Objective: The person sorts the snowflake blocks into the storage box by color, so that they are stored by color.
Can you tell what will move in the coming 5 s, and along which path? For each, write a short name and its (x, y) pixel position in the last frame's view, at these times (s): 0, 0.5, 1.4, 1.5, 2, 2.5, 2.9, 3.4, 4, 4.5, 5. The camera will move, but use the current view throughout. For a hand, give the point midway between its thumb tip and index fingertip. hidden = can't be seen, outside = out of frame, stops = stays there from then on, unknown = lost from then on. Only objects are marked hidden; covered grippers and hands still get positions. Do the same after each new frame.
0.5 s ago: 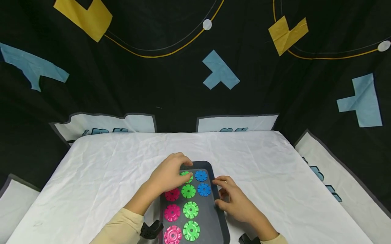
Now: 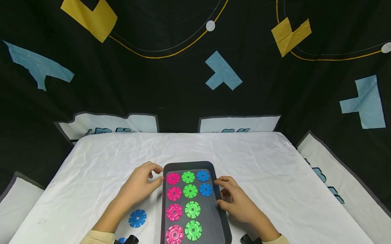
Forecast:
blue snowflake block: (137, 218) (137, 218) (137, 218) (137, 219) (139, 216) (140, 218) (144, 207) (160, 193) (196, 188) (208, 202) (210, 204)
left hand: (160, 173) (141, 188) (137, 219) (136, 219) (138, 216) (141, 217) (143, 205) (159, 193) (193, 188) (205, 203) (208, 206)

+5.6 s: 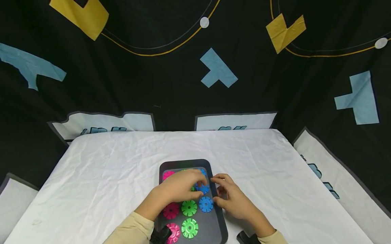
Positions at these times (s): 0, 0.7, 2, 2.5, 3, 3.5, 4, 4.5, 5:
blue snowflake block: outside outside outside outside (118, 239) (136, 219) (181, 204) (205, 215) (208, 222)
left hand: (200, 190) (159, 195) outside outside (119, 239) (136, 220) (179, 206) (202, 217) (204, 225)

